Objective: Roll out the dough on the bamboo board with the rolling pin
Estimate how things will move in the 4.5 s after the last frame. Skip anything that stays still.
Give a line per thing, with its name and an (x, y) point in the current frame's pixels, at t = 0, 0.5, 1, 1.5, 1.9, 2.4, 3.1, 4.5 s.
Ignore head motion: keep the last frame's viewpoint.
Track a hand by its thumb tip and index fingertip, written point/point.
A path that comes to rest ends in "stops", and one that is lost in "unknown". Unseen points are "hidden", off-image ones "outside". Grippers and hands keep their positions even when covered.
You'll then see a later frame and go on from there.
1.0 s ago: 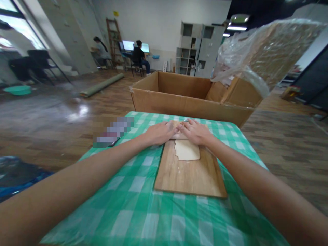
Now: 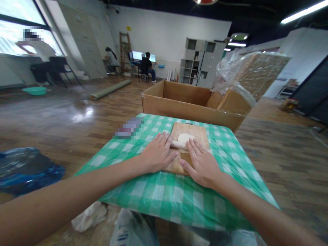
wooden rolling pin: (178, 144) (182, 136) (181, 135) (180, 146) (182, 140) (182, 134) (182, 148) (185, 140)
left hand: (178, 153)/(174, 138) (180, 130)/(176, 128) (179, 130)/(178, 127) (179, 156)/(174, 140) (181, 135)/(177, 128) (180, 127)/(178, 126) (183, 156)/(178, 141) (184, 135)/(177, 132)
right hand: (180, 161)/(187, 142) (186, 131)/(182, 128) (184, 130)/(184, 127) (183, 161)/(190, 142) (187, 137)/(186, 134) (186, 130)/(184, 127) (189, 166)/(192, 144) (191, 136)/(191, 135)

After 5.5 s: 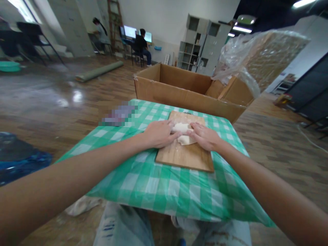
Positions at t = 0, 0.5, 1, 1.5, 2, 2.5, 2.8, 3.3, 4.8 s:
wooden rolling pin: (180, 132) (180, 133) (183, 143) (183, 139) (179, 128) (181, 136) (181, 143) (183, 147) (179, 145)
flat sheet of dough: (184, 134) (184, 134) (184, 134) (184, 134) (184, 134) (184, 134) (184, 134) (184, 134) (190, 126)
left hand: (182, 135)/(175, 127) (180, 139)/(175, 126) (179, 167)/(179, 143) (181, 153)/(178, 135) (176, 122)/(168, 119) (182, 145)/(176, 130) (181, 162)/(178, 137) (180, 176)/(180, 148) (184, 128)/(189, 129)
right hand: (188, 132)/(189, 126) (189, 137)/(189, 128) (195, 167)/(194, 142) (193, 150)/(191, 132) (181, 123)/(180, 118) (191, 144)/(190, 130) (194, 163)/(192, 139) (194, 178)/(194, 148) (198, 130)/(186, 125)

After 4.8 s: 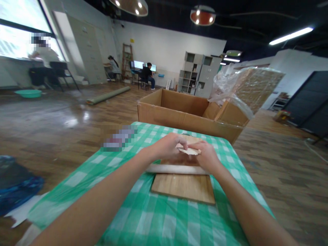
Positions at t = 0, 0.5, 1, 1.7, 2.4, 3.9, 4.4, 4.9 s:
wooden rolling pin: (178, 169) (178, 169) (176, 156) (183, 147) (185, 153) (181, 167) (203, 150) (219, 153)
flat sheet of dough: (189, 150) (185, 155) (184, 155) (184, 155) (184, 155) (184, 155) (185, 158) (186, 157)
left hand: (182, 152)/(187, 152) (173, 156)/(180, 158) (179, 139)/(179, 144) (182, 141)/(180, 141) (181, 149)/(179, 147) (179, 142)/(179, 144) (183, 156)/(179, 150) (188, 150)/(185, 151)
right hand: (197, 153)/(185, 148) (198, 159)/(194, 159) (190, 165)/(191, 163) (189, 146)/(187, 144) (190, 152)/(191, 147) (189, 171)/(190, 168) (214, 160)/(216, 161) (222, 156)/(223, 159)

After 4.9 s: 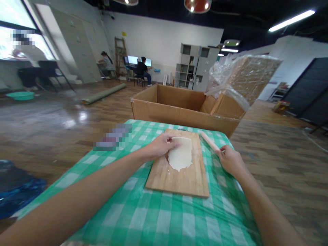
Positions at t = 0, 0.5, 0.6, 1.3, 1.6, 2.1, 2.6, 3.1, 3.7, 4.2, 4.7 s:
wooden rolling pin: (214, 147) (205, 154) (199, 149) stops
flat sheet of dough: (180, 153) (177, 157) (179, 162) (178, 171) (182, 170) (183, 163) (182, 166) (183, 168) (185, 155) (180, 161) (183, 160)
left hand: (182, 146)/(180, 147) (179, 141)/(181, 146) (182, 145)/(184, 150) (180, 145)/(182, 155) (183, 148)/(183, 157) (182, 156)/(181, 158) (186, 158)/(186, 158) (186, 161)/(184, 167) (182, 153)/(181, 155) stops
right hand: (218, 150)/(220, 153) (206, 144)/(206, 155) (196, 145)/(194, 157) (182, 149)/(183, 161) (187, 149)/(186, 160) (188, 150)/(187, 155) (187, 151)/(184, 153) (186, 152)/(188, 159) (196, 143)/(194, 153) (181, 158)/(179, 159) (185, 155)/(183, 154)

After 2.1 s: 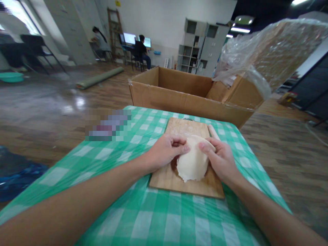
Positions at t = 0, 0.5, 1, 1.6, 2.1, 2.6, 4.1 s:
wooden rolling pin: (218, 141) (218, 141) (218, 141) (218, 141) (218, 141) (218, 141) (225, 138)
flat sheet of dough: (193, 159) (192, 163) (194, 164) (196, 149) (190, 157) (194, 156) (189, 146)
left hand: (192, 150)/(190, 151) (198, 154)/(196, 152) (197, 157)/(194, 162) (193, 147)/(190, 148) (192, 147)/(191, 145) (192, 149)/(191, 147) (193, 164)/(191, 165)
right hand: (200, 143)/(196, 149) (200, 145)/(194, 146) (198, 146)/(198, 154) (210, 136)/(205, 146) (192, 154)/(188, 153) (197, 150)/(192, 148) (222, 141)/(224, 146)

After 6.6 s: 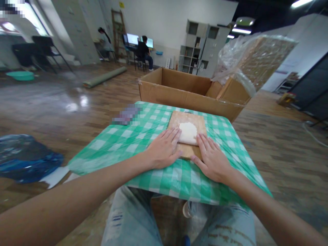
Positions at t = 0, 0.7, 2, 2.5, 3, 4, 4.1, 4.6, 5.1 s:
wooden rolling pin: (188, 141) (188, 131) (185, 122) (185, 122) (187, 126) (193, 140) (193, 140) (190, 128) (188, 122)
left hand: (182, 152)/(182, 133) (186, 124)/(184, 120) (183, 102)/(181, 105) (183, 104)/(181, 106) unknown
right hand: (192, 158)/(197, 137) (194, 129)/(192, 123) (190, 119)/(188, 119) (190, 118)/(190, 117) unknown

